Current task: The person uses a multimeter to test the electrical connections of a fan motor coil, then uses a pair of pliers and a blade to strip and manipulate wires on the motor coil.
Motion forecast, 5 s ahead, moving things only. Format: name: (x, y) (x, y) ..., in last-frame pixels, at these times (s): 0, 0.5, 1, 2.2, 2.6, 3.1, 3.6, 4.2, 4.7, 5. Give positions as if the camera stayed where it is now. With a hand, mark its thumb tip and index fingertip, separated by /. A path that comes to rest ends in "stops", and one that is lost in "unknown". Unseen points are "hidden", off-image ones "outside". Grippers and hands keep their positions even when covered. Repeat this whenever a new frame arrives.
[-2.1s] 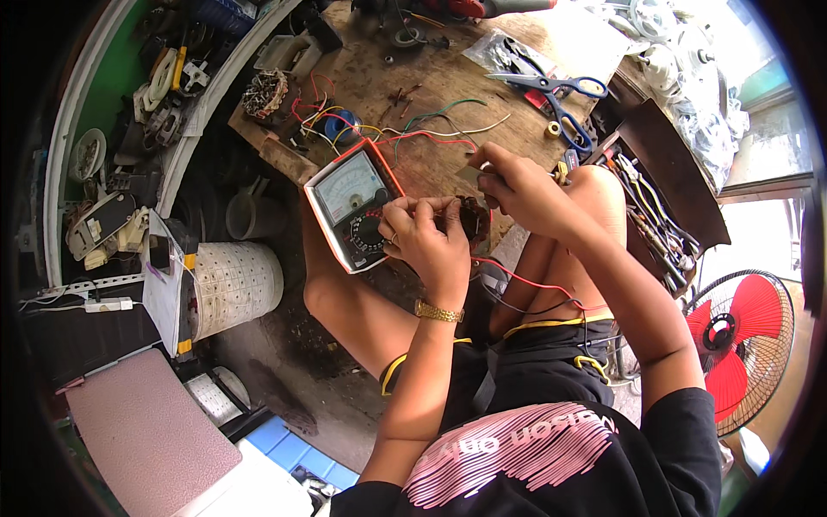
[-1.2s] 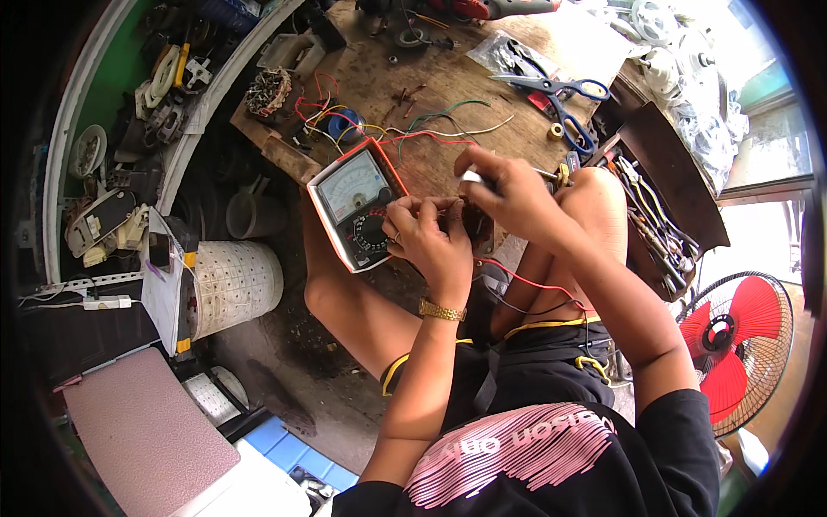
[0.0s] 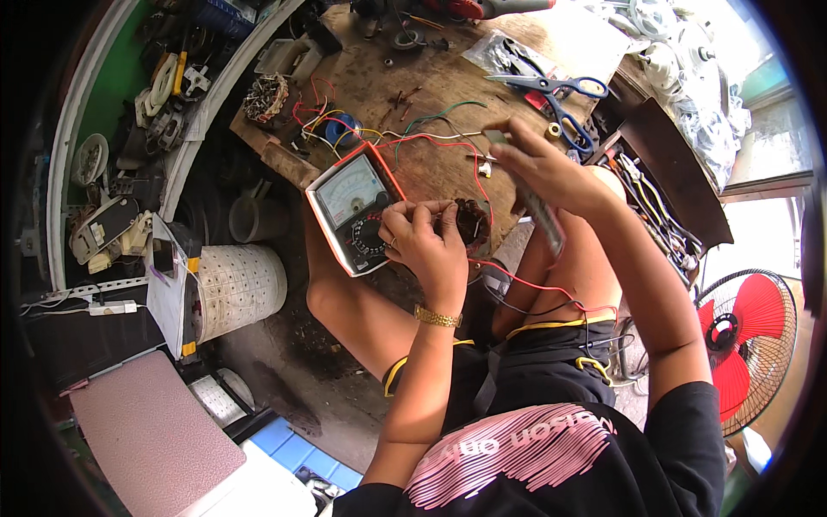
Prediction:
red-handled utility knife: (532, 200) (554, 197) (516, 171) (499, 182) (496, 164) (493, 181) (530, 96) (520, 91) stops
red multimeter probe: hidden hidden hidden hidden hidden hidden hidden (610, 316) (617, 328) (614, 335)
left hand: (457, 206)/(449, 210) (451, 210)/(442, 212) (453, 213)/(444, 214) (448, 218)/(438, 213) (456, 213)/(441, 215) (453, 214)/(443, 213) (457, 217)/(441, 209) (548, 324)/(554, 323) (599, 320)/(602, 312) (592, 323)/(593, 315)
right hand: (494, 151)/(490, 147) (523, 209)/(515, 162) (482, 194)/(460, 155) (470, 218)/(460, 188) (468, 194)/(455, 168) (466, 196)/(458, 176) (476, 97)/(472, 78) (652, 282)/(649, 274) (623, 308)/(608, 319) (621, 332)/(619, 325)

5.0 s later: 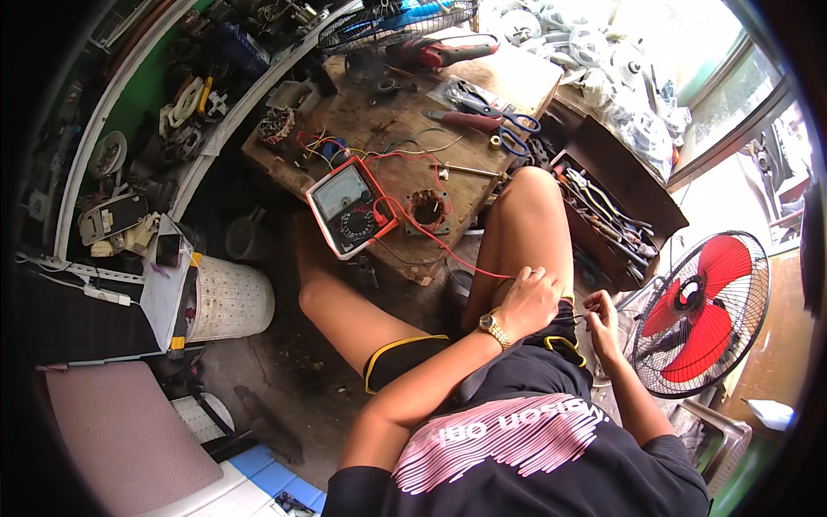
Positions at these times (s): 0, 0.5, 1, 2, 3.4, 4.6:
red multimeter probe: (573, 303) (567, 310) (574, 330) (419, 274) (399, 204) (404, 207)
black multimeter probe: (588, 314) (578, 326) (586, 341) (458, 238) (508, 189) (448, 190)
left hand: (552, 300)/(551, 292) (476, 331)/(476, 322) (568, 317)/(563, 315) (423, 301)/(429, 279) (411, 191)/(407, 188) (412, 188)/(405, 192)
right hand: (585, 310)/(581, 304) (568, 332)/(578, 323) (576, 343)/(584, 338) (448, 243)/(432, 228) (502, 190)/(495, 188) (431, 192)/(427, 185)

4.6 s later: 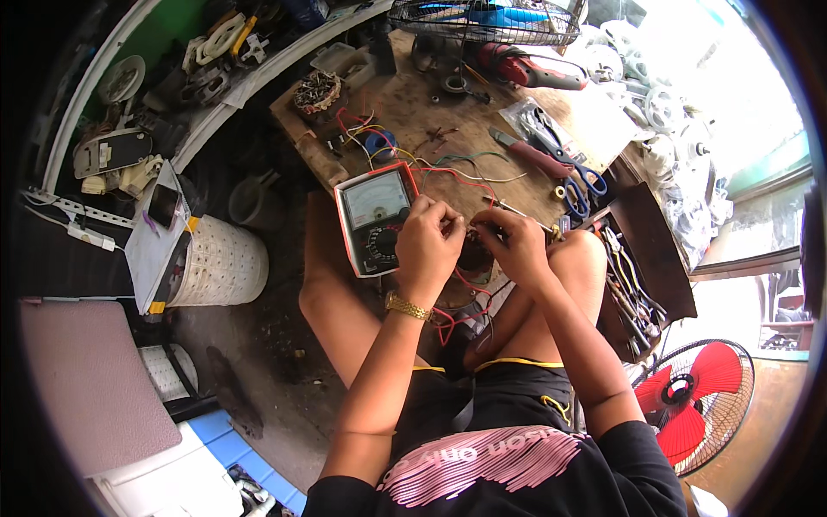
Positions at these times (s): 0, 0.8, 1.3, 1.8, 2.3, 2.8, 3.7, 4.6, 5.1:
red-handled utility knife: (531, 154) (531, 154) (531, 154) (531, 154) (531, 154) (531, 154) (540, 238) (512, 255) (520, 250)
red multimeter probe: (446, 239) (447, 238) (445, 234) (445, 232) (439, 267) (425, 280) (425, 275) (442, 264) (444, 263)
black multimeter probe: (498, 234) (498, 233) (495, 233) (495, 234) (531, 272) (435, 268) (428, 269) (454, 256) (455, 254)
left hand: (459, 219)/(450, 221) (459, 217)/(451, 221) (460, 218)/(451, 222) (461, 219)/(453, 221) (465, 266)/(456, 251) (443, 276)/(437, 269) (439, 259)/(441, 247) (462, 249)/(457, 239) (462, 246)/(458, 239)
right hand: (480, 230)/(476, 221) (480, 234)/(478, 219) (479, 231)/(476, 221) (480, 230)/(478, 221) (532, 276)/(523, 264) (529, 191)/(527, 179) (507, 235)/(501, 218) (479, 252)/(476, 230) (486, 246)/(485, 220)

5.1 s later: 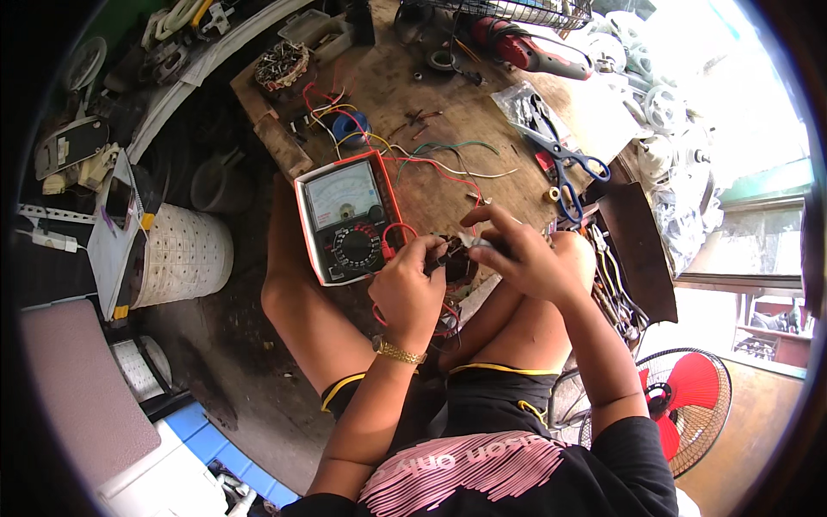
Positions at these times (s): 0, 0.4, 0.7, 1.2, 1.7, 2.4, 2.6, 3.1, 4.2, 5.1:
red-handled utility knife: (504, 252) (513, 238) (503, 254) (489, 253) (496, 253) (495, 253) (495, 253) (503, 243) (488, 254) (496, 358)
right hand: (470, 255)/(470, 224) (475, 239)/(472, 221) (468, 254)/(469, 226) (457, 256)/(459, 232) (463, 253)/(467, 228) (464, 253)/(469, 230) (463, 252)/(467, 231) (479, 236)/(478, 225) (457, 252)/(466, 222) (489, 346)/(477, 329)

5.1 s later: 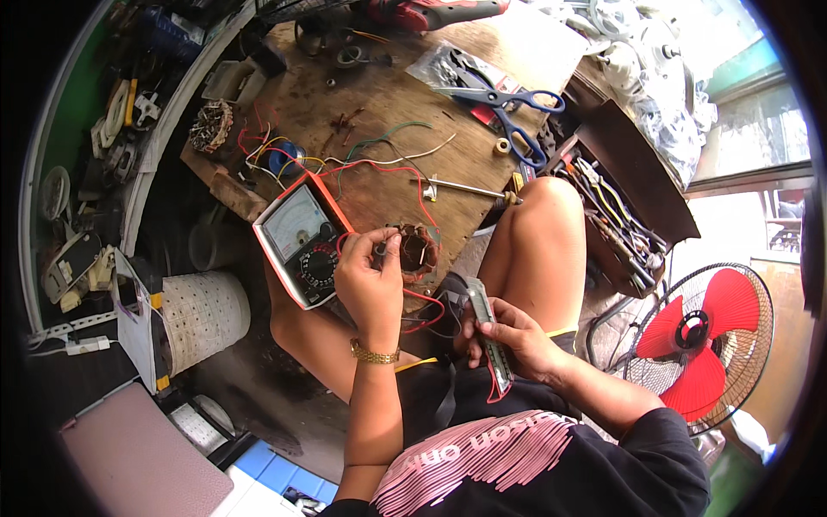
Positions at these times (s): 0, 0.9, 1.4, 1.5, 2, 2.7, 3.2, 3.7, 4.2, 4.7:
red-handled utility knife: (490, 336) (490, 325) (479, 328) (475, 329) (475, 329) (421, 323) (416, 323) (429, 326) stops
red multimeter probe: (377, 258) (380, 259) (404, 301) (400, 299) (395, 295) (392, 323) (392, 319) (406, 324) (406, 329) (413, 327)
black multimeter probe: (380, 253) (384, 253) (406, 293) (400, 291) (395, 287) (390, 318) (392, 315) (404, 326) (404, 330) (411, 328)
small grey-handled cutting pliers: (472, 74) (472, 74) (472, 74) (472, 74) (472, 74) (472, 74) (472, 74) (463, 69) (470, 44) (474, 66)
left hand: (397, 236)/(392, 233) (398, 237)/(393, 236) (441, 285)/(438, 282) (435, 284)/(434, 288) (429, 276)/(428, 277) (423, 306)/(425, 311) (423, 307)/(421, 313) (434, 313)/(432, 314) stops
right hand: (481, 325)/(467, 309) (491, 321)/(472, 299) (473, 312)/(463, 302) (466, 318)/(456, 307) (468, 318)/(458, 308) (510, 162)/(513, 149) (480, 67)/(488, 67) (462, 69)/(462, 63) (486, 36)/(476, 24) (474, 65)/(477, 51)

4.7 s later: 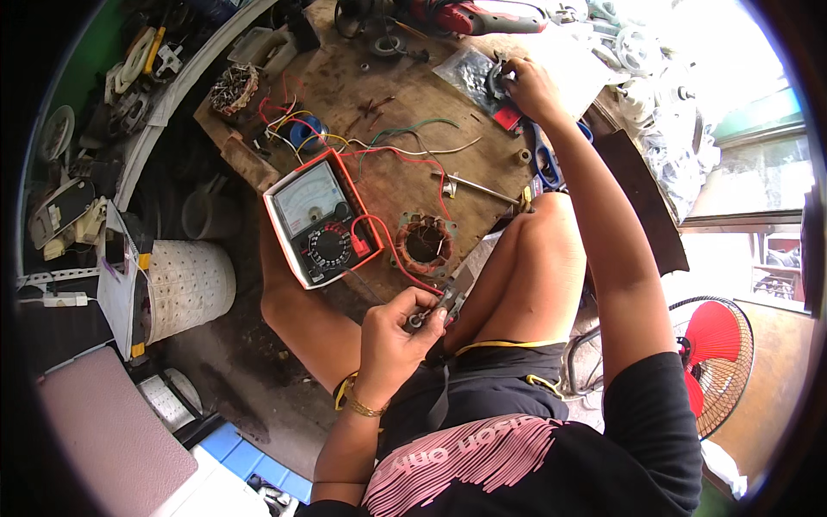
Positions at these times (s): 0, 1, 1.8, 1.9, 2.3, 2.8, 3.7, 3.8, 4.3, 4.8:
red multimeter probe: (416, 319) (408, 319) (411, 313) (411, 315) (414, 311) (417, 313) (424, 321) (425, 321) (432, 323) (423, 318)
black multimeter probe: (413, 321) (405, 320) (408, 314) (409, 316) (412, 312) (416, 314) (423, 322) (424, 322) (432, 325) (421, 320)
small grey-handled cutting pliers: (500, 78) (499, 67) (496, 299) (492, 311) (496, 333) (496, 316) (487, 306) stops
right hand: (500, 76)/(504, 63) (504, 58)/(498, 47) (481, 322)/(465, 294) (482, 318)/(474, 291) (495, 314)/(462, 322) (482, 338)/(464, 299) (488, 318)/(474, 291) (487, 316)/(474, 294) (472, 316)/(490, 306) (487, 319)/(482, 294)

